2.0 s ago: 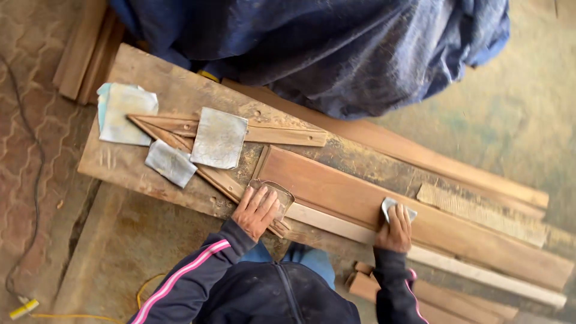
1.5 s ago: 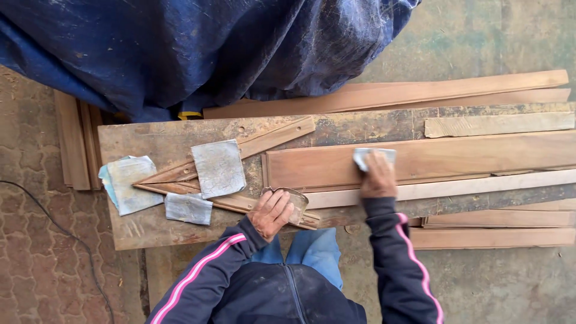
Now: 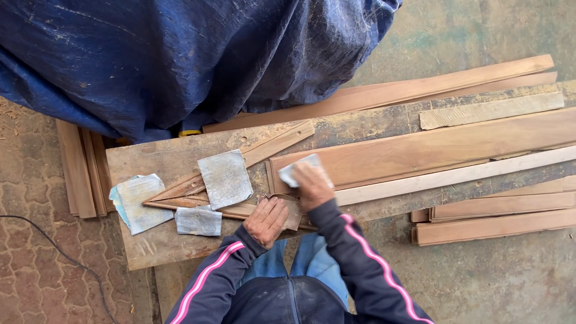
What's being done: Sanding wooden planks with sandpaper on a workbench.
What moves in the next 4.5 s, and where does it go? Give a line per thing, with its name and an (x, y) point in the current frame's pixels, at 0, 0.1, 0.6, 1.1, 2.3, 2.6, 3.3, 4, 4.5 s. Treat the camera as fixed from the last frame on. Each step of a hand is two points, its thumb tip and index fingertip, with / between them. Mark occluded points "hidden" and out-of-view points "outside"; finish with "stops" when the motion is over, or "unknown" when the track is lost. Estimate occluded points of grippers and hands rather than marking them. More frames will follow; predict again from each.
pale blue-white sandpaper piece: (304, 173) (366, 161) (364, 177) (370, 178) (339, 180) (328, 174) (337, 164) (280, 180) (283, 173)
worn brown sandpaper piece: (283, 212) (283, 211) (275, 211) (275, 209) (275, 210) (277, 211) (306, 214) stops
left hand: (283, 224)/(285, 208) (282, 223)/(284, 206) (272, 225)/(277, 209) (273, 222)/(277, 206) (273, 221)/(276, 205) (277, 225)/(279, 208) (312, 225)/(306, 210) stops
right hand: (306, 186)/(294, 171) (366, 171)/(360, 157) (365, 189)/(359, 174) (363, 192)/(356, 177) (341, 193)/(329, 179) (335, 188)/(317, 179) (343, 175)/(325, 174) (289, 191)/(271, 188) (291, 188)/(274, 182)

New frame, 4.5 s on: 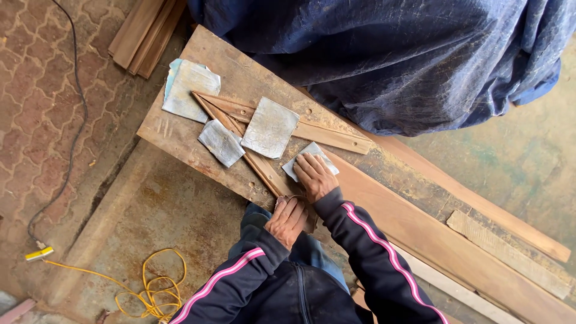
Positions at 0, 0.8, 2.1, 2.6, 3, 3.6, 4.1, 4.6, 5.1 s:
pale blue-white sandpaper piece: (310, 164) (393, 231) (359, 223) (428, 264) (359, 222) (379, 233) (410, 253) (436, 267) (332, 199)
worn brown sandpaper piece: (299, 212) (315, 170) (331, 173) (328, 183) (325, 182) (324, 180) stops
left hand: (299, 225)/(305, 209) (309, 180)/(319, 167) (318, 176)/(322, 178) (320, 189)/(335, 183) (318, 193)/(331, 184) (318, 190)/(329, 183) (320, 188)/(329, 182) (324, 181)/(329, 181) (315, 179)/(315, 177)
right hand: (306, 180)/(297, 164) (388, 245)/(389, 228) (347, 225)/(352, 214) (420, 268)/(421, 257) (354, 233)/(353, 222) (372, 242)/(371, 229) (402, 260)/(404, 247) (433, 274)/(431, 262) (317, 214)/(315, 202)

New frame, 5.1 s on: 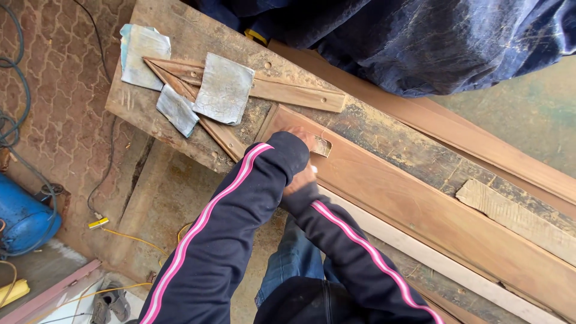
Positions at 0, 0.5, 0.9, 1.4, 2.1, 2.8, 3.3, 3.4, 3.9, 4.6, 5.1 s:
pale blue-white sandpaper piece: (311, 169) (351, 197) (385, 221) (319, 181) (389, 221) (390, 223) (298, 163) (255, 137) (329, 189) (427, 250) (484, 281)
worn brown sandpaper piece: (316, 145) (319, 150) (316, 147) (305, 144) (352, 180) (355, 180) (246, 178) (227, 184) (239, 155) (301, 151) (298, 149)
left hand: (301, 148)/(303, 146) (305, 147)/(307, 146) (301, 150)/(305, 147) (301, 153)/(307, 153) (348, 195)/(360, 182) (356, 189)/(361, 181) (247, 193)/(250, 176) (229, 199)/(232, 182) (236, 169)/(240, 153) (298, 165)/(308, 153) (293, 162)/(302, 151)
right hand: (294, 186)/(291, 173) (291, 188)/(289, 174) (384, 233)/(378, 215) (308, 191)/(307, 177) (384, 234)/(381, 219) (388, 237)/(383, 220) (285, 175)/(283, 159) (248, 155)/(248, 140) (326, 198)/(322, 185) (415, 255)/(420, 243) (469, 285)/(471, 273)

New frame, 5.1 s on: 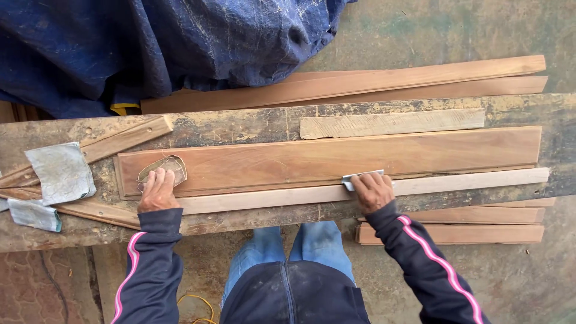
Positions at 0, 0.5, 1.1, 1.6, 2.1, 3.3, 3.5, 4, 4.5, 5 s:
pale blue-white sandpaper piece: (363, 179) (416, 173) (456, 172) (459, 171) (464, 171) (457, 173) (522, 166) (496, 169) (474, 167) outside
worn brown sandpaper piece: (164, 173) (313, 158) (328, 156) (329, 157) (329, 157) (324, 158) (325, 158) (328, 158) stops
left hand: (167, 186)/(169, 172) (317, 170)/(319, 157) (330, 168)/(333, 156) (331, 170)/(334, 156) (330, 168)/(333, 155) (326, 171)/(330, 156) (327, 171)/(330, 157) (328, 169)/(332, 155) stops
right hand: (357, 189)/(351, 179) (411, 186)/(406, 173) (454, 183)/(451, 171) (459, 180)/(455, 169) (460, 184)/(455, 171) (454, 181)/(451, 171) (515, 174)/(513, 165) (494, 178)/(489, 168) (470, 178)/(469, 167) outside

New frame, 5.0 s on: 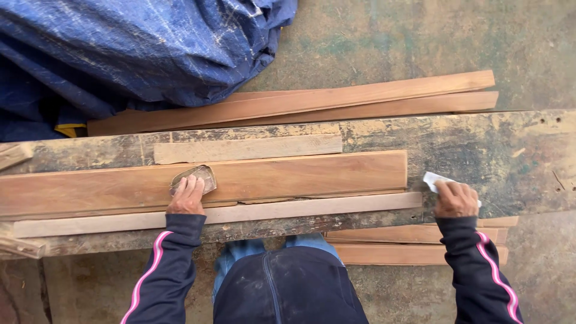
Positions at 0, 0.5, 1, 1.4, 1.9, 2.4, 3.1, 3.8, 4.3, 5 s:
pale blue-white sandpaper piece: (445, 185) (239, 196) (263, 197) (302, 195) (317, 177) (339, 169) (248, 194) (342, 188) (154, 205) (107, 199)
worn brown sandpaper piece: (194, 181) (153, 181) (154, 179) (153, 179) (150, 182) (150, 182) (151, 181) (161, 182) (94, 193) outside
left hand: (197, 192)/(201, 179) (144, 196)/(154, 181) (141, 195)/(152, 182) (143, 193)/(154, 180) (143, 194)/(153, 181) (144, 194)/(153, 180) (145, 195)/(153, 181) (154, 196)/(157, 183) (63, 214)/(55, 203) outside
right hand: (444, 191)/(437, 183) (237, 210)/(228, 193) (266, 204)/(264, 188) (297, 198)/(296, 184) (312, 180)/(313, 165) (331, 169)/(336, 155) (251, 198)/(244, 183) (339, 199)/(333, 183) (156, 214)/(138, 204) (114, 213)/(96, 197)

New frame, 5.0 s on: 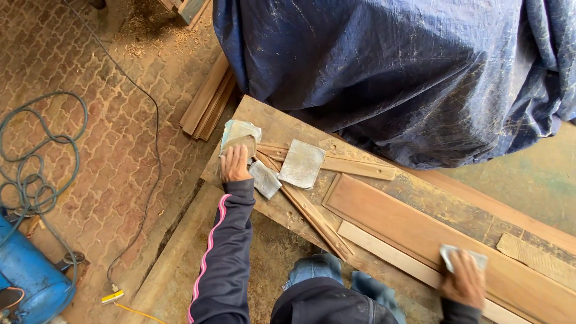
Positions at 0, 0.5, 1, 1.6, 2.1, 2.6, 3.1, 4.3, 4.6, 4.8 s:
pale blue-white sandpaper piece: (463, 259) (382, 222) (379, 222) (488, 285) (510, 312) outside (544, 308) outside (357, 315) outside
worn brown sandpaper piece: (239, 148) (237, 164) (235, 159) stops
wide reddish-brown wooden plank: (497, 273) (497, 273) (497, 273) (501, 271) (489, 275) (500, 289) (518, 306) outside outside outside
left hand: (247, 160)/(247, 146) (236, 164)/(234, 152) (228, 158)/(217, 148) (346, 205)/(337, 180) (327, 172)/(310, 163) (313, 200)/(308, 192) (306, 248)/(305, 240) (316, 296)/(320, 273) (312, 298)/(318, 273) (306, 295)/(308, 271)
right hand: (454, 272)/(454, 251) (375, 231)/(370, 215) (374, 234)/(368, 217) (476, 291)/(481, 277) (496, 315)/(511, 309) outside outside/(545, 304) outside/(427, 323) outside/(349, 316) outside

